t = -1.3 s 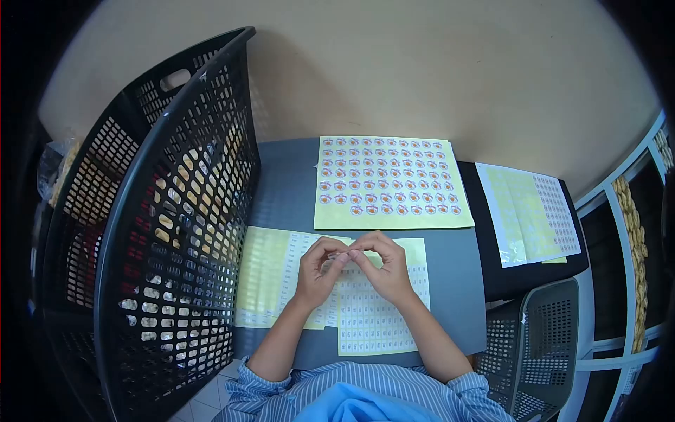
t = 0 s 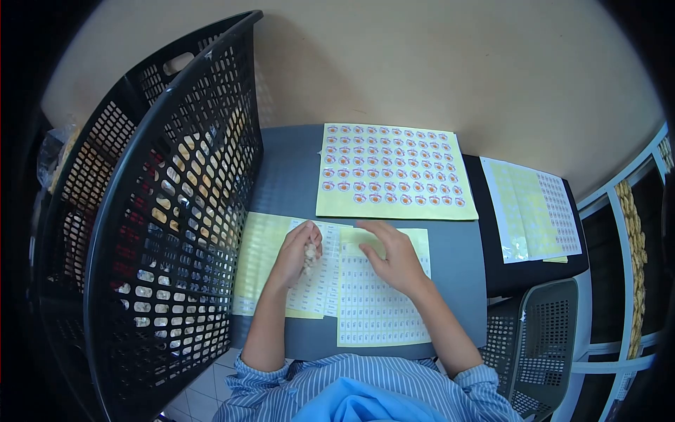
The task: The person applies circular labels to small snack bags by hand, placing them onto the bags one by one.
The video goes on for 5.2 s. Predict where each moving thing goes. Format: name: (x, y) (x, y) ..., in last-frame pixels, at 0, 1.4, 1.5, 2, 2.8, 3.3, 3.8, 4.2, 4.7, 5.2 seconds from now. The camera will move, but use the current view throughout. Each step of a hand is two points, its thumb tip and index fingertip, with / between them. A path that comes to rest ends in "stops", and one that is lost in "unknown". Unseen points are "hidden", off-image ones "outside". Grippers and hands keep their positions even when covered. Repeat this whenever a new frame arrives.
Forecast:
small clear bag of white round snacks: (311, 253) (310, 255) (311, 256) (309, 253) (339, 249) (343, 235) (344, 238) stops
left hand: (309, 220)/(313, 239) (314, 219)/(312, 237) (314, 220)/(314, 237) (309, 216)/(311, 235) (343, 248)/(348, 234) (349, 243)/(349, 220) (353, 244)/(352, 227) (359, 253)/(356, 231) (361, 256)/(355, 231) (360, 259)/(355, 232)
right hand: (366, 243)/(363, 224) (350, 254)/(347, 245) (350, 252)/(348, 245) (351, 252)/(350, 248) (361, 242)/(374, 205) (368, 236)/(386, 204) (373, 239)/(376, 237) (369, 244)/(373, 243) (369, 243)/(372, 241) (366, 245)/(372, 229)

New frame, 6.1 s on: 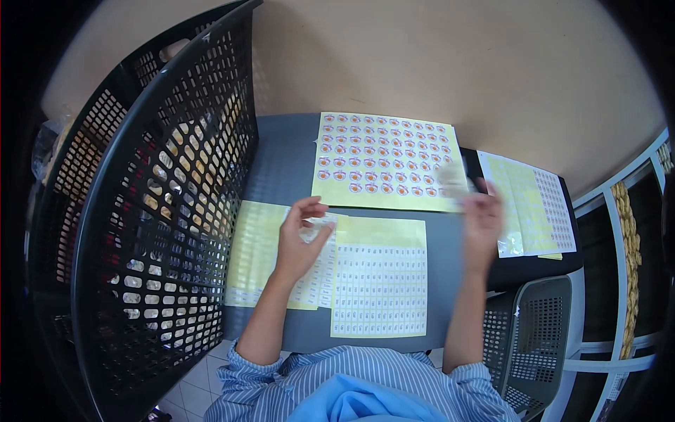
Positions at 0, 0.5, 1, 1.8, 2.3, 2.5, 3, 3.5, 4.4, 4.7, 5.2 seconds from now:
bunch of bags of white snacks: hidden hidden (134, 287) (134, 287) (134, 287) (135, 294) (131, 293) (107, 292) outside (314, 152) (258, 181)
left hand: (331, 226)/(318, 202) (315, 217)/(307, 199) (303, 307)/(296, 297) (192, 402)/(184, 396) (192, 399)/(184, 392) (192, 398)/(185, 392) (190, 396)/(182, 390) (190, 398)/(183, 391) (248, 393)/(249, 373) (275, 385)/(280, 354) (287, 239)/(288, 240)
right hand: (468, 200)/(483, 182) (526, 339)/(530, 338) (584, 205)/(593, 194) (110, 310)/(98, 281) (146, 312)/(124, 278) (146, 317)/(124, 284) (135, 309)/(124, 287) (107, 295)/(100, 282) outside (320, 167)/(313, 139) (271, 202)/(252, 177)

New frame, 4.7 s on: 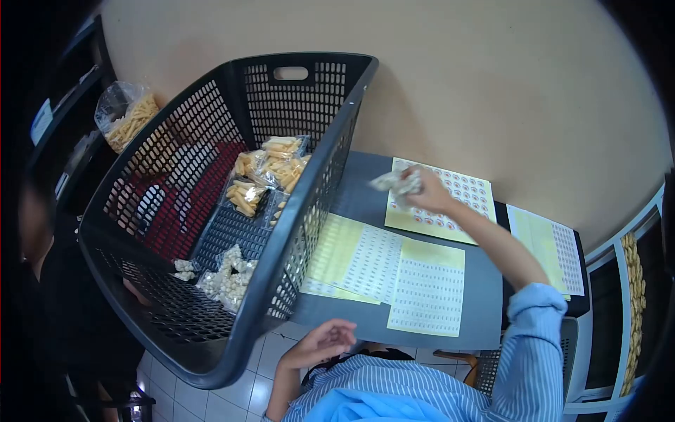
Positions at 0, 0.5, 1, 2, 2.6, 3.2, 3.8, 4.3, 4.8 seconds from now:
bunch of bags of white snacks: (398, 186) (344, 200) (360, 202) stops
small clear bag of white round snacks: hidden hidden (412, 221) (425, 242) (417, 239) (424, 243) (427, 252) stops
left hand: (347, 352)/(355, 327) (376, 241)/(376, 242) (411, 221)/(403, 207) (434, 245)/(431, 238) (426, 246)/(420, 225) (430, 242)/(427, 236) (430, 245)/(430, 246) (435, 251)/(434, 249) (435, 248)/(435, 247)
right hand: (405, 196)/(403, 176) (355, 217)/(343, 195) (412, 234)/(414, 220) (439, 239)/(440, 237) (435, 241)/(437, 239) (443, 247)/(442, 245) (462, 279)/(465, 264) (463, 275)/(466, 265) (465, 274)/(470, 273)

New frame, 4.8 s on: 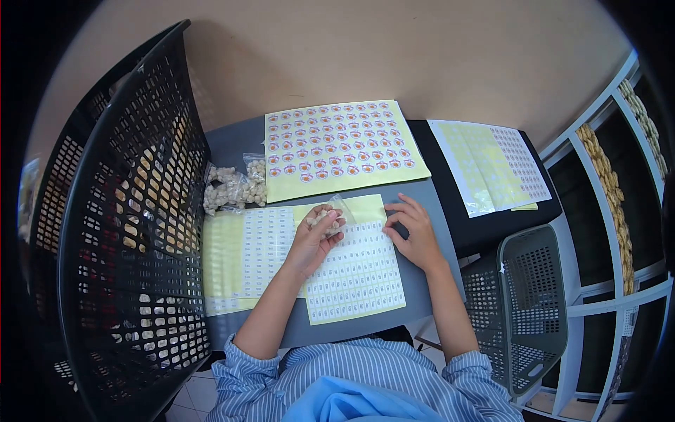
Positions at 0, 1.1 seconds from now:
small white label sticker: (384, 227) (353, 228)
left hand: (331, 212)/(332, 210) (346, 223)/(346, 214)
right hand: (388, 228)/(394, 226) (359, 225)/(360, 222)

